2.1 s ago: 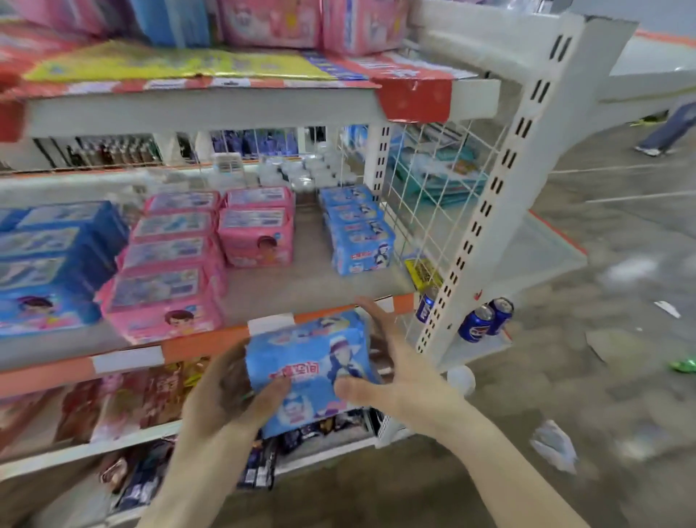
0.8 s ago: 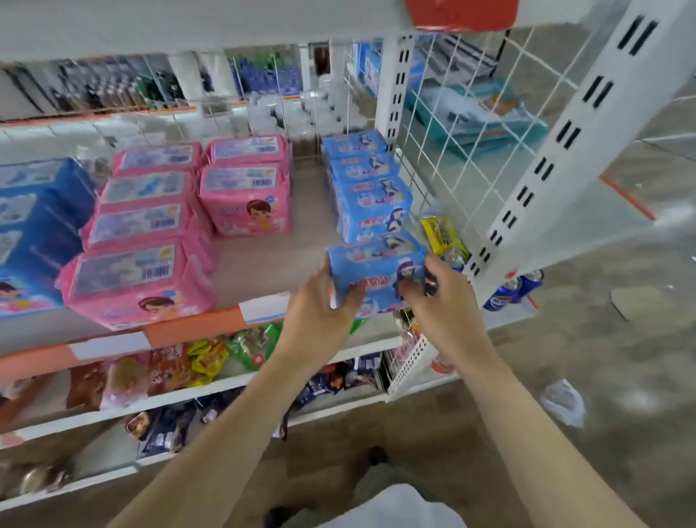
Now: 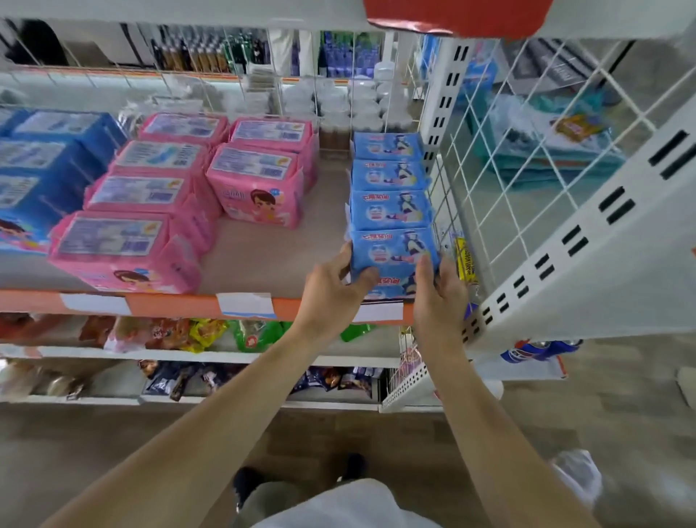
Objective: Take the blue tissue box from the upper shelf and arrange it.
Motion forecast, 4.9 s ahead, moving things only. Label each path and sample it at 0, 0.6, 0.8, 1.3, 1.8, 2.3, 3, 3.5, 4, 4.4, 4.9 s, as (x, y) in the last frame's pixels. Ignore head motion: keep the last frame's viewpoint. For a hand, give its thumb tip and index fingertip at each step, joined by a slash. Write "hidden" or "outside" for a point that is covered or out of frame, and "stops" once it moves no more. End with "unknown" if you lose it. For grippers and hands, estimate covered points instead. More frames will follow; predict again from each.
left hand: (375, 269)/(372, 243) (366, 258)/(355, 238) (368, 261)/(361, 242) (247, 304)/(230, 231) outside unknown
right hand: (423, 254)/(419, 256) (416, 250)/(414, 254) (418, 253)/(425, 247) (269, 279)/(309, 217) outside unknown

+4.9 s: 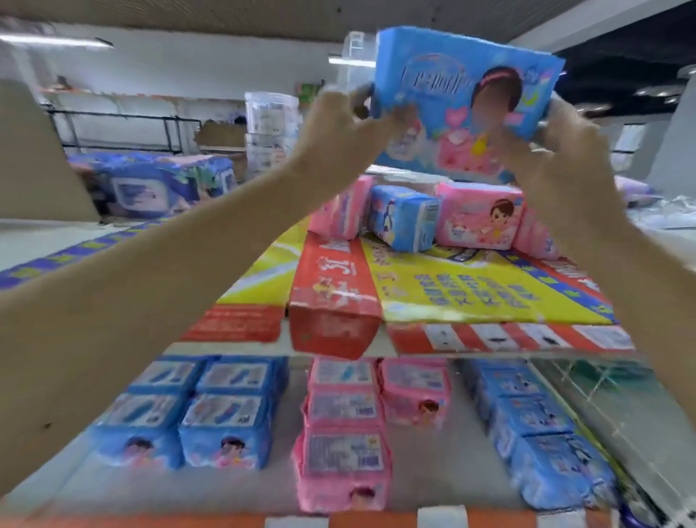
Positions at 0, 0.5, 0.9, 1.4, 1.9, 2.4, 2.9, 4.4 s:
blue tissue pack with cartoon girl: (462, 106) outside outside outside outside outside outside (136, 465)
left hand: (415, 108)/(405, 113) outside outside unknown
right hand: (492, 127)/(495, 112) outside/(538, 509) outside outside outside outside outside/(168, 492) (136, 497)/(169, 446)

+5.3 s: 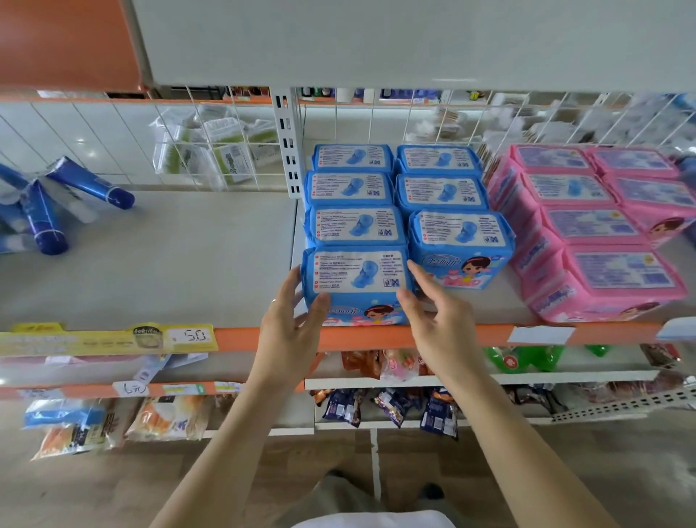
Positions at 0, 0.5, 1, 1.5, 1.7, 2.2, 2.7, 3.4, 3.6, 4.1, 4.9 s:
blue tissue pack with cartoon girl: (356, 284) (358, 283) (356, 282) (355, 283) (352, 283) (384, 288) stops
blue tissue pack with cartoon girl: (460, 247) (457, 243) (445, 239) (445, 241) (443, 243) (449, 248) stops
left hand: (326, 294)/(309, 258) (323, 293)/(305, 259) (315, 291)/(304, 258) (320, 270)/(314, 237) (318, 271)/(321, 241) (365, 297)/(315, 245) outside unknown
right hand: (396, 293)/(410, 260) (444, 268)/(486, 214) (437, 258)/(460, 218) (439, 260)/(462, 219) (437, 259)/(461, 218) (464, 307)/(511, 239) outside unknown

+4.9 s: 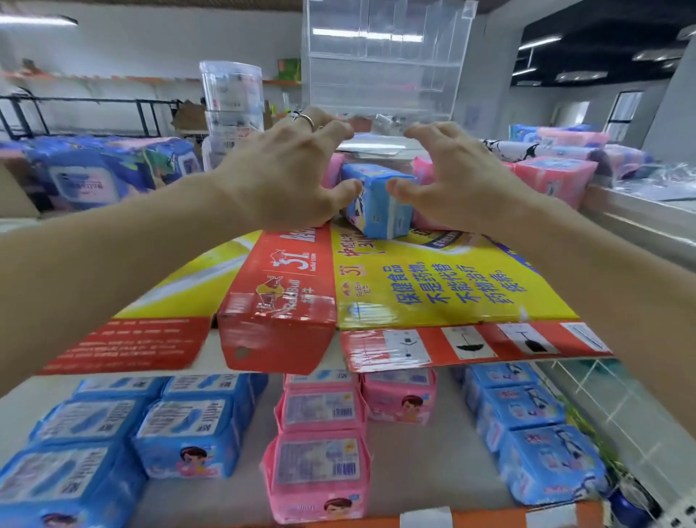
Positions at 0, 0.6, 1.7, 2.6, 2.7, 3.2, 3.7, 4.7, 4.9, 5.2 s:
blue tissue pack with woman illustration: (377, 200) (377, 200) (380, 195) (406, 363) (412, 402) outside outside (559, 438) (547, 416) (536, 397)
left hand: (360, 179)/(349, 123) (350, 200)/(342, 144) (329, 208)/(317, 153) unknown
right hand: (387, 181)/(403, 124) (364, 198)/(387, 157) (373, 180)/(391, 161) unknown

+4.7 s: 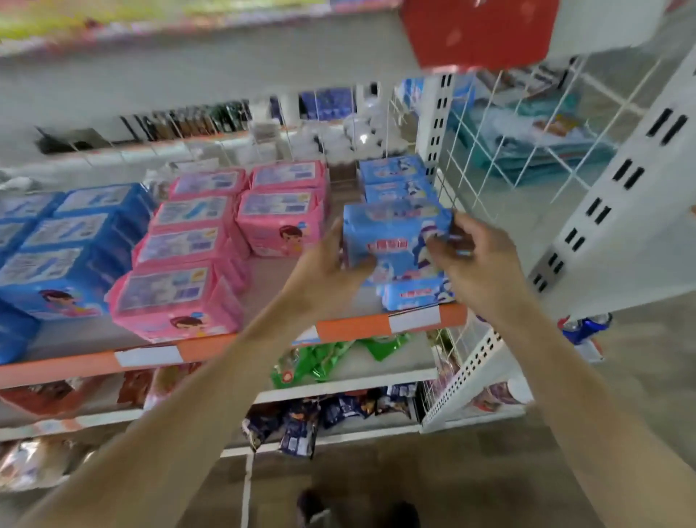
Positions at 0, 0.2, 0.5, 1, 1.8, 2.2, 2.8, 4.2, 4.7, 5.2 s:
blue tissue pack with woman illustration: (396, 240) (395, 222) (396, 207) (399, 180) (378, 148) (394, 149) (394, 144) (372, 150) stops
left hand: (371, 264)/(375, 238) (369, 242)/(375, 224) (370, 226)/(374, 211) (382, 197)/(381, 181) (364, 164)/(363, 156) (376, 160)/(374, 149) (375, 154)/(370, 155) (187, 345)/(134, 267) outside unknown
right hand: (432, 236)/(428, 224) (425, 215)/(420, 209) (427, 200)/(422, 192) (430, 177)/(422, 175) (400, 142)/(399, 138) (414, 144)/(410, 144) (413, 143)/(412, 131) (243, 306)/(246, 210) outside unknown

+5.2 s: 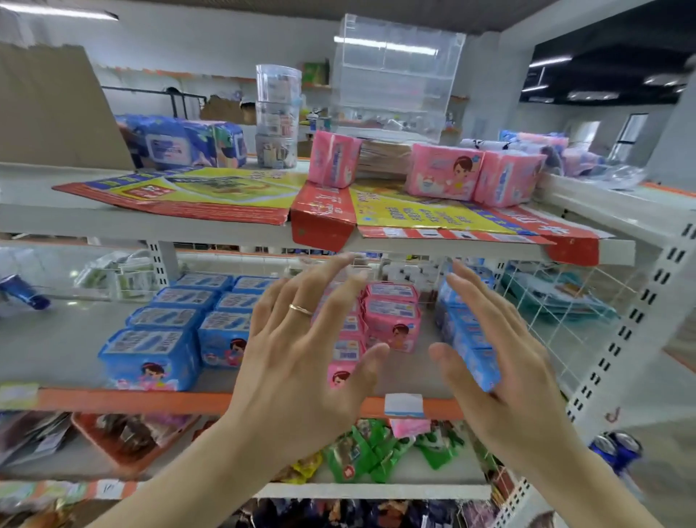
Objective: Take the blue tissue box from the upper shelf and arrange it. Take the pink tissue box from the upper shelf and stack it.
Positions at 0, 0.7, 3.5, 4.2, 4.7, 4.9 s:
pink tissue pack with cartoon girl: (334, 159) (334, 159) (385, 257) (421, 347) (413, 348) (403, 349)
left hand: (381, 344)/(363, 274) (412, 175)/(388, 120) (338, 279)/(322, 254) (412, 354)/(393, 319) (405, 353)/(383, 326) (397, 352)/(377, 324)
right hand: (436, 345)/(447, 273) (428, 172)/(439, 120) (397, 258)/(411, 241) (436, 351)/(449, 324) (422, 353)/(436, 324) (411, 354)/(423, 326)

